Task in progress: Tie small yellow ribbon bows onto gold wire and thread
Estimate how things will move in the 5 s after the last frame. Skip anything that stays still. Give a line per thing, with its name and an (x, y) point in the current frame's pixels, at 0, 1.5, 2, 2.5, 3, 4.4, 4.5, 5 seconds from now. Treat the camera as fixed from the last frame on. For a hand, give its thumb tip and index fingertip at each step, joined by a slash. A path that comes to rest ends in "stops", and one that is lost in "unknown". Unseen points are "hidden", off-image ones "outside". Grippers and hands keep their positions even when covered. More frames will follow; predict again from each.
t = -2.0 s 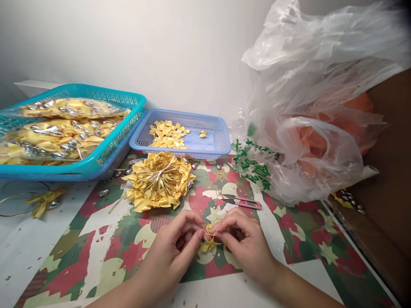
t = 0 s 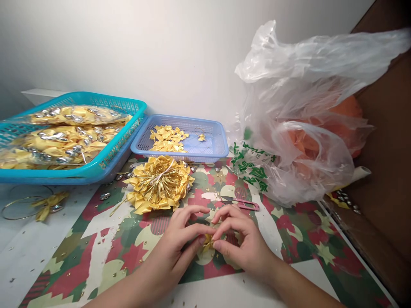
small yellow ribbon bow with gold thread: (208, 240) (214, 241) (218, 247) (222, 243) (223, 243) (225, 250) stops
left hand: (199, 233)/(218, 234) (201, 235)/(206, 246) (210, 244)/(217, 238) (214, 243)/(209, 246) (214, 240)/(211, 251) (219, 247)/(216, 246) (220, 249)/(219, 245) (219, 241)/(218, 247)
right hand: (212, 242)/(212, 246) (216, 233)/(219, 235) (216, 236)/(219, 238) (218, 233)/(221, 237) (221, 232)/(223, 232) (226, 243)/(224, 225) (226, 242)/(224, 224) (227, 238)/(226, 223)

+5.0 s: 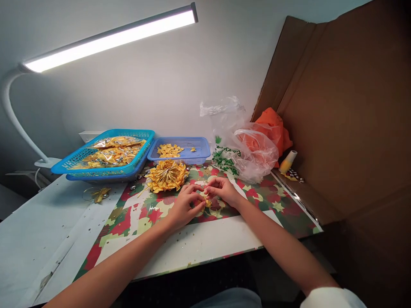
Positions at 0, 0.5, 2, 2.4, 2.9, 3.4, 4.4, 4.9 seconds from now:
right hand: (205, 189)/(207, 189) (209, 183)/(211, 184) (208, 201)/(206, 203) (207, 202)/(208, 205) (205, 202)/(207, 205) (209, 202)/(209, 204) stops

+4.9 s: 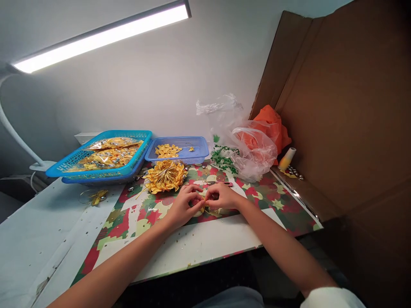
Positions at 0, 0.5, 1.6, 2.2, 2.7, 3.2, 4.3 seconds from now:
right hand: (207, 204)/(207, 205) (210, 204)/(211, 205) (202, 197)/(206, 200) (202, 205)/(205, 194) (202, 203)/(205, 192) (199, 199)/(206, 189) (207, 188)/(212, 181)

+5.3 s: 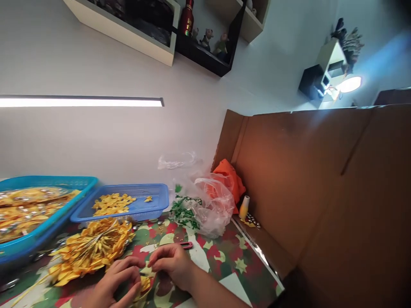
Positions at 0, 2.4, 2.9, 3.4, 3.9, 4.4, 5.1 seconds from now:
small yellow ribbon bow with gold thread: (145, 284) hidden hidden (136, 275) stops

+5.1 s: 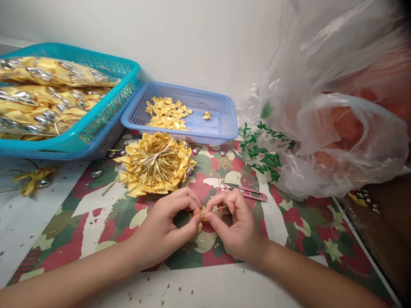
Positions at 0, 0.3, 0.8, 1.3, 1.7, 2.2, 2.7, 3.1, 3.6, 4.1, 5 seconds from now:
left hand: (200, 213)/(199, 227) (199, 208)/(198, 224) (200, 207)/(198, 221) (200, 208)/(198, 222) (200, 209)/(198, 224) (200, 210)/(198, 224) (199, 208)/(199, 221) (194, 214)/(206, 220) (194, 214)/(200, 224) (193, 213)/(198, 221) (194, 212)/(196, 223)
right hand: (208, 214)/(230, 216) (209, 211)/(223, 209) (200, 213)/(200, 213) (208, 216)/(207, 224) (205, 211)/(205, 218) (207, 210)/(206, 218) (209, 212)/(207, 218) (211, 212)/(207, 219) (208, 213)/(207, 221) (205, 217)/(205, 218) (210, 222)/(211, 228)

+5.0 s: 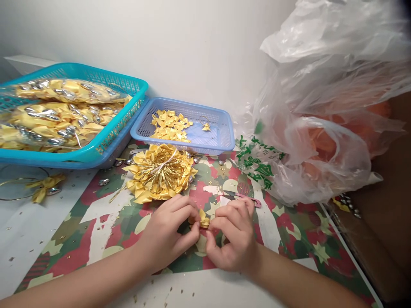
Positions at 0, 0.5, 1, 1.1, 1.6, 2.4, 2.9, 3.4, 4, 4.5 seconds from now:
right hand: (211, 226)/(212, 232) (205, 218)/(207, 225) (210, 222)/(210, 225) (208, 223)/(210, 225) (205, 227)/(206, 232) (206, 221)/(207, 227) (206, 225)/(206, 224) (207, 223)/(209, 230) (205, 225)/(208, 229) (212, 231)/(212, 230)

